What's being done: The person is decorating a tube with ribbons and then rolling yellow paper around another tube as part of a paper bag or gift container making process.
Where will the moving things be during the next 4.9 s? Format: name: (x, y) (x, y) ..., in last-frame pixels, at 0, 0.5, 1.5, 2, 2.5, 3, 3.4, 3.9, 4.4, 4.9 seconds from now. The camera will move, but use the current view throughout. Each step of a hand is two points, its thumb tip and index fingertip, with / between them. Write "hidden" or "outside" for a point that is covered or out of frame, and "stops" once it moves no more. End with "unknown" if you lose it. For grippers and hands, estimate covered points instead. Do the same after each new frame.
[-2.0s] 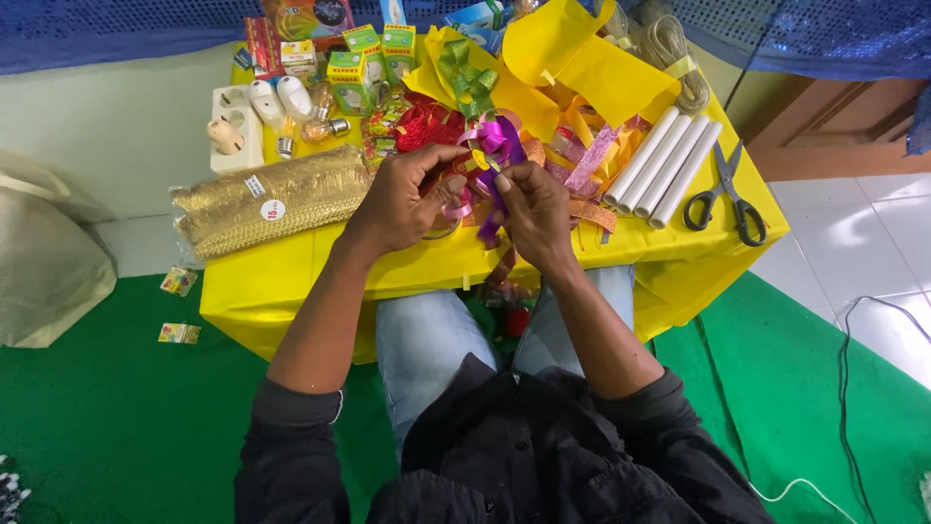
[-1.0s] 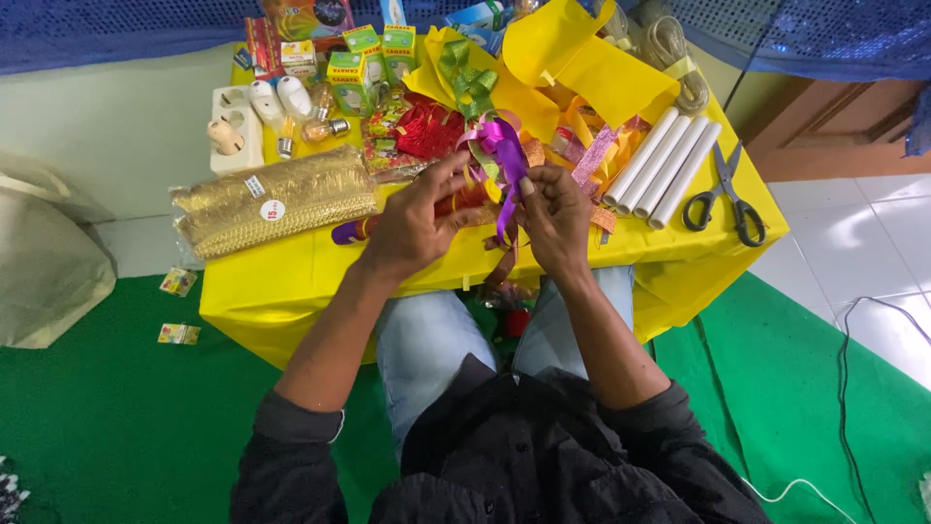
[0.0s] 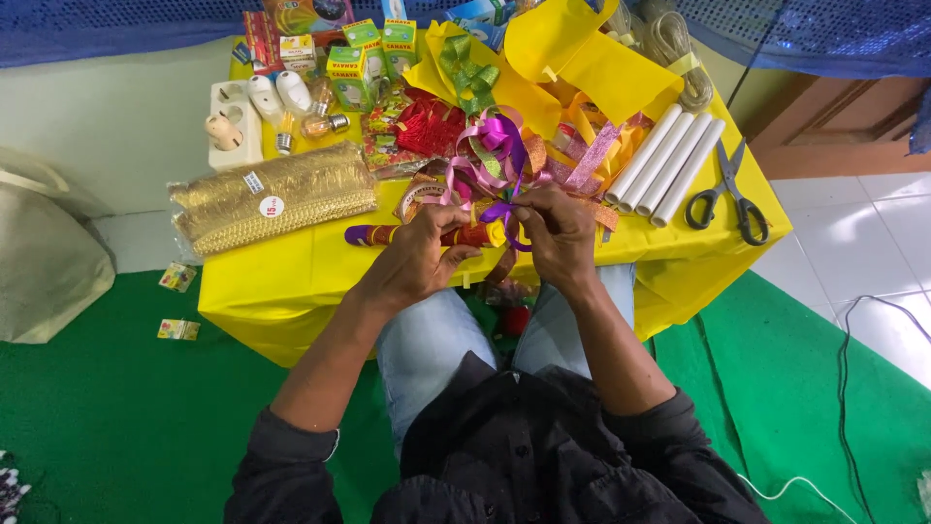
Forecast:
red and gold decorated tube with purple ends: (423, 234) (426, 235) (426, 232) (427, 221) (408, 208) (400, 205) (397, 215) (398, 217) (402, 221) (398, 207)
purple satin ribbon: (509, 196) (512, 198) (518, 181) (515, 176) (508, 182) (505, 184) (504, 189) (510, 181) stops
left hand: (474, 253)/(464, 214) (484, 255)/(481, 217) (488, 249)/(493, 213) (495, 231)/(496, 196) (477, 195)/(474, 165) (473, 189)/(473, 162) (480, 193)/(483, 171) (485, 199)/(485, 192) (487, 206)/(492, 200) (473, 201)/(478, 185)
right hand: (518, 205)/(509, 201) (519, 208)/(511, 203) (520, 208)/(509, 203) (516, 213)/(506, 212) (501, 215)/(494, 210) (509, 204)/(501, 207) (505, 197)/(500, 199) (516, 159)/(506, 157) (503, 154)/(494, 151) (531, 142)/(533, 116)

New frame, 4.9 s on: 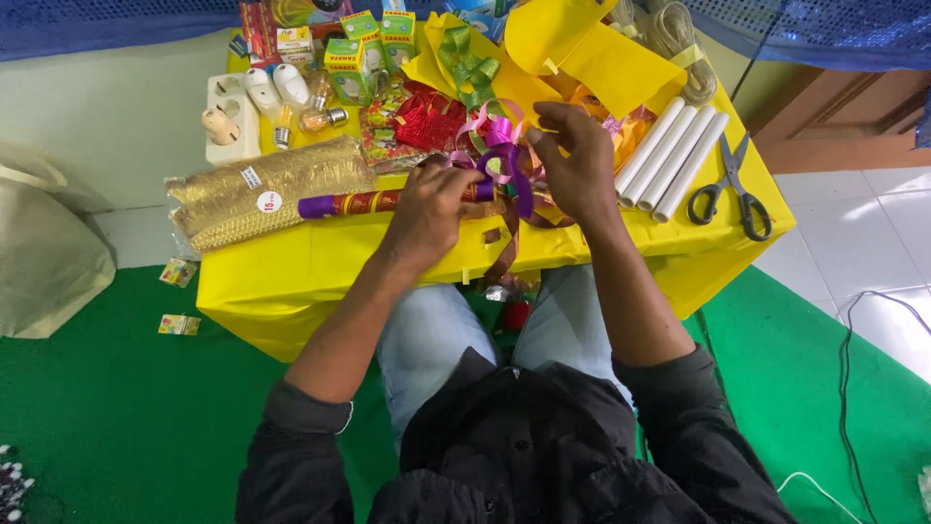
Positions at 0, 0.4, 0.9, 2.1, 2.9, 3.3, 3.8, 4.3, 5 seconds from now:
red and gold decorated tube with purple ends: (399, 199) (404, 206) (411, 209) (419, 220) (408, 212) (407, 211) (408, 195) stops
purple satin ribbon: (514, 175) (498, 203) (500, 201) (500, 192) (489, 184) (484, 185) (490, 167) (476, 167) (471, 166)
left hand: (475, 194)/(480, 177) (465, 196)/(470, 169) (470, 198)/(477, 173) (474, 203)/(497, 180) (458, 185)/(478, 167) (466, 185)/(473, 159) (442, 159)/(456, 144) (438, 155)/(457, 146) (444, 162)/(456, 142)
right hand: (534, 133)/(535, 106) (493, 194)/(491, 163) (500, 187)/(495, 171) (513, 174)/(499, 180) (503, 192)/(491, 196) (491, 198)/(482, 201) (510, 167)/(507, 155) (485, 170)/(477, 158) (483, 175)/(475, 164)

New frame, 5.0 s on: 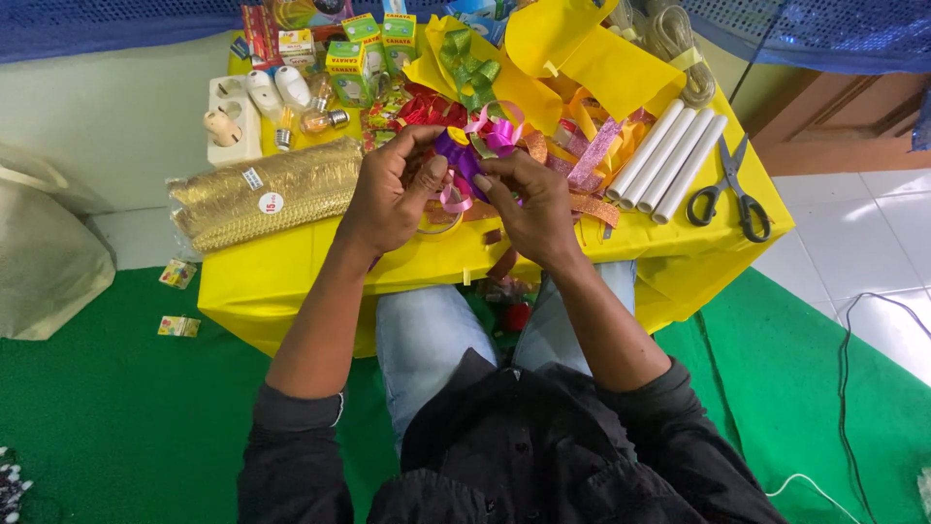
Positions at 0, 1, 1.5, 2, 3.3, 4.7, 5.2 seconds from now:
red and gold decorated tube with purple ends: (413, 196) (427, 194) (436, 198) (419, 205) (396, 200) (417, 236) (419, 242)
purple satin ribbon: (470, 167) (486, 173) (494, 168) (484, 171) (513, 141) (504, 220) (504, 227)
left hand: (443, 163)/(455, 144) (459, 178)/(465, 164) (480, 192)/(467, 164) (467, 174)/(456, 136) (475, 188)/(471, 178) (492, 243)/(494, 239) (491, 259)/(494, 248)
right hand: (482, 176)/(474, 166) (495, 179)/(488, 172) (500, 181)/(493, 178) (488, 183)/(482, 191) (532, 110)/(511, 93) (488, 204)/(477, 199) (488, 202)/(480, 200)

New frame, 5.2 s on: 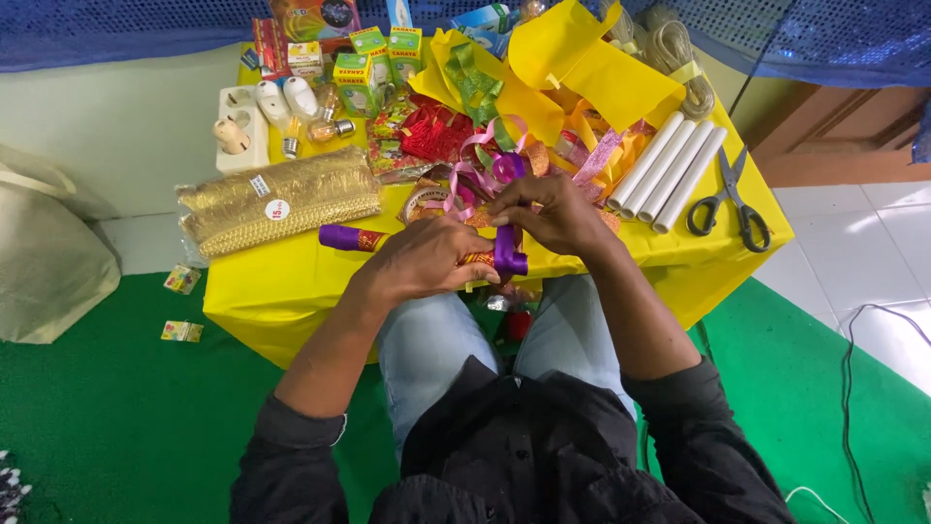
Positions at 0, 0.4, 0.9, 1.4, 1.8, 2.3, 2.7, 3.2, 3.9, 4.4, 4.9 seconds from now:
red and gold decorated tube with purple ends: (423, 250) (424, 243) (432, 227) (437, 227) (438, 224) (445, 212) (432, 200) (431, 205) (428, 213) (432, 222) (438, 234)
purple satin ribbon: (508, 236) (510, 234) (499, 191) (489, 172) (489, 161) (491, 157) (493, 153) (502, 160) (517, 189) (510, 191) (522, 205)
left hand: (495, 268)/(497, 257) (488, 263)/(498, 236) (488, 215)/(482, 186) (470, 186)/(471, 174) (462, 167)/(471, 167) (472, 171)/(472, 160) (478, 171)/(465, 151) (491, 181)/(480, 161) (492, 198)/(493, 180) (496, 233)/(504, 212) (504, 251)/(514, 227)
right hand: (492, 212)/(484, 209) (496, 213)/(490, 211) (508, 189)/(496, 194) (511, 179)/(498, 183) (512, 178)/(502, 180) (507, 174)/(499, 189) (507, 171)/(498, 187) (509, 173)/(499, 187) (524, 172)/(508, 178) (525, 184)/(500, 176) (523, 199)/(521, 166)

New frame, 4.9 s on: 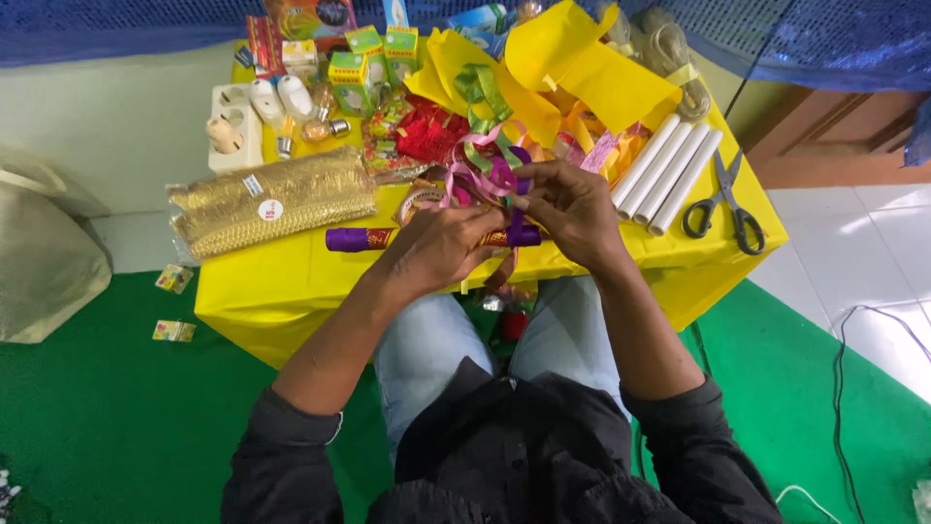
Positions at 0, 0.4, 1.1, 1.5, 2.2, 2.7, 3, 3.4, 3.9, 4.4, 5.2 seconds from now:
red and gold decorated tube with purple ends: (433, 237) (429, 245) (433, 253) (439, 248) (439, 248) (440, 232) (442, 235) (434, 229) (433, 236) (432, 246) (433, 269)
purple satin ribbon: (518, 208) (513, 205) (512, 225) (513, 223) (517, 212) (511, 205) (510, 206) (502, 188) (516, 215) (516, 221) (521, 227)
left hand: (500, 254)/(510, 230) (496, 248)/(506, 231) (501, 262)/(497, 250) (507, 260)/(504, 243) (500, 256)/(515, 230) (494, 220)/(504, 197) (496, 219)/(505, 200) (477, 199)/(487, 187) (488, 211)/(493, 193) (496, 245)/(507, 225) (485, 244)/(485, 273)
right hand: (519, 202)/(517, 170) (512, 199)/(514, 163) (506, 195)/(516, 173) (504, 188)/(515, 175) (525, 186)/(525, 178) (511, 218)/(510, 181) (506, 210)/(502, 202) (527, 210)/(516, 216) (525, 212)/(522, 228) (534, 204)/(508, 196) (531, 204)/(525, 190)

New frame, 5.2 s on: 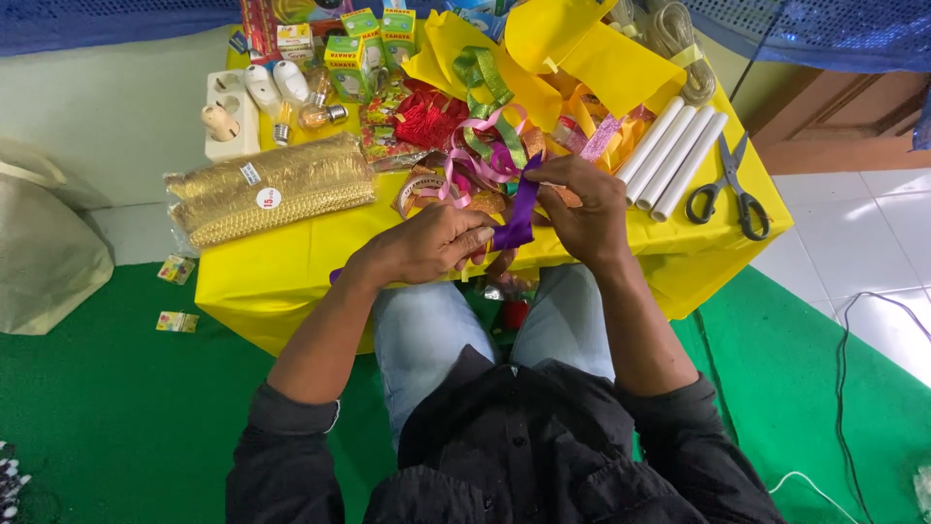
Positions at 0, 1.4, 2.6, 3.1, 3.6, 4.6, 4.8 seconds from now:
red and gold decorated tube with purple ends: (432, 255) (441, 223) (442, 235) (449, 237) (426, 258) (419, 240) (423, 242)
left hand: (485, 228)/(484, 258) (467, 186)/(478, 202) (477, 199)/(481, 219) (485, 205)/(483, 235) (496, 241)/(491, 262) (485, 226)/(497, 205) (492, 228)/(503, 198)
right hand: (532, 187)/(525, 173) (517, 204)/(516, 182) (530, 229)/(531, 242) (534, 229)/(528, 235) (534, 213)/(507, 192) (517, 237)/(512, 241) (521, 226)/(515, 233)

